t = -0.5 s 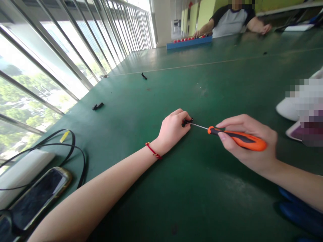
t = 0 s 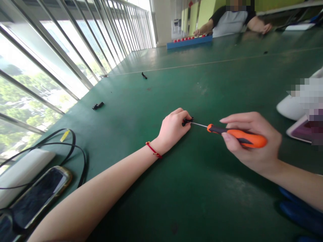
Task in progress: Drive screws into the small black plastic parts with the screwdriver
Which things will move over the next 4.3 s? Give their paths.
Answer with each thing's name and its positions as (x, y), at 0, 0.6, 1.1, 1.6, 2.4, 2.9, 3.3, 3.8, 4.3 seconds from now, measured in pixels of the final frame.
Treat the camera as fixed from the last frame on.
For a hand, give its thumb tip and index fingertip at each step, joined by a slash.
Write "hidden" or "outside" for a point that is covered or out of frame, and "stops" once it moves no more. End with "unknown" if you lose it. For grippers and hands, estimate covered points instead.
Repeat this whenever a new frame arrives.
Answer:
orange and black screwdriver: (229, 133) (229, 135) (230, 133) (229, 133) (229, 133) (218, 133) (214, 136) (228, 131) (213, 120)
small black plastic part: (187, 121) (186, 121) (187, 120) (187, 121) (184, 118) (183, 117) (184, 117) (186, 115) (197, 123)
left hand: (187, 124)/(191, 122) (187, 124)/(191, 122) (187, 123)/(191, 121) (187, 123)/(191, 122) (186, 119)/(189, 118) (185, 117)/(186, 117) (185, 116)/(186, 117) (185, 114)/(186, 114) (195, 126)/(196, 124)
right hand: (221, 135)/(223, 125) (219, 136)/(228, 113) (217, 133)/(218, 124) (218, 132)/(220, 126) (218, 133)/(216, 132) (209, 138)/(207, 135) (206, 143)/(202, 138) (216, 132)/(214, 130) (205, 129)/(203, 123)

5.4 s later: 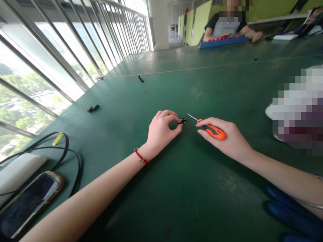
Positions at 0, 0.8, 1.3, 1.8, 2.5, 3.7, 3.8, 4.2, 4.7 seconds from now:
orange and black screwdriver: (207, 127) (205, 130) (204, 131) (204, 131) (204, 131) (209, 129) (215, 129) (219, 131) (218, 132)
small black plastic part: (182, 121) (112, 116) (95, 120) (93, 121) (94, 121) (183, 116) stops
left hand: (181, 126)/(181, 126) (114, 119)/(110, 120) (97, 123)/(91, 123) (91, 123)/(88, 121) (93, 123)/(89, 122) (185, 119)/(187, 116) stops
right hand: (200, 133)/(198, 129) (198, 138)/(196, 134) (199, 140)/(195, 136) (199, 140)/(195, 136) (200, 140)/(196, 136) (202, 136)/(199, 132) (206, 135)/(204, 133) (209, 134)/(207, 137) (209, 134)/(206, 136)

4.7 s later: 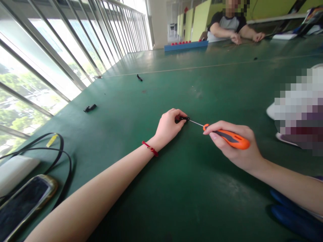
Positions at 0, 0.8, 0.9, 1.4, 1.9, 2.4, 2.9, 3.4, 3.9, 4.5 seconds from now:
right hand: (210, 135)/(207, 138) (211, 134)/(207, 137) (210, 134)/(208, 137) (210, 135)/(207, 135) (213, 131)/(213, 127) (212, 131)/(214, 124) (212, 132)/(214, 122) (213, 131)/(217, 120) (212, 133)/(218, 118) (213, 132)/(215, 125)

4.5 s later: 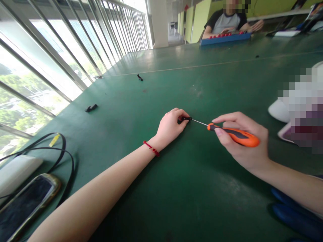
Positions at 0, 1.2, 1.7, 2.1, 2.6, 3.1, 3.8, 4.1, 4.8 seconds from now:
orange and black screwdriver: (226, 132) (227, 120) (227, 123) (226, 122) (226, 120) (227, 128) (226, 132) stops
right hand: (213, 131)/(216, 124) (217, 129)/(226, 113) (217, 129)/(226, 116) (216, 130)/(224, 112) (216, 131)/(227, 112) (215, 131)/(225, 109) (213, 132)/(215, 124) (215, 131)/(225, 110) (214, 129)/(216, 123)

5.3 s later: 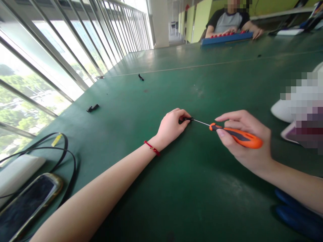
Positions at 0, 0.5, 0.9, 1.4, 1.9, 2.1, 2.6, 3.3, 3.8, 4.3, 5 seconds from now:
orange and black screwdriver: (228, 132) (228, 133) (227, 133) (227, 133) (227, 133) (227, 122) (226, 127) (224, 133) stops
right hand: (215, 132)/(217, 123) (217, 132)/(218, 124) (218, 131)/(221, 120) (217, 132)/(218, 122) (216, 133)/(217, 125) (220, 131)/(227, 113) (218, 133)/(223, 119) (214, 135)/(220, 119) (215, 133)/(220, 117) (216, 131)/(217, 126) (215, 132)/(219, 119)

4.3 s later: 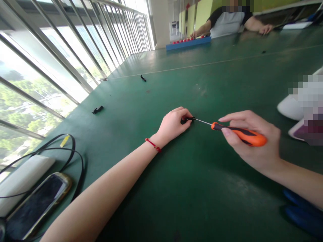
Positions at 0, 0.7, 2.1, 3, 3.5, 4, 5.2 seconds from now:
orange and black screwdriver: (231, 130) (231, 131) (230, 132) (229, 132) (230, 131) (230, 131) (231, 119)
right hand: (221, 130)/(221, 124) (220, 131)/(223, 117) (220, 132)/(220, 124) (220, 134)/(219, 126) (221, 131)/(221, 125) (220, 131)/(221, 123) (223, 129)/(231, 113)

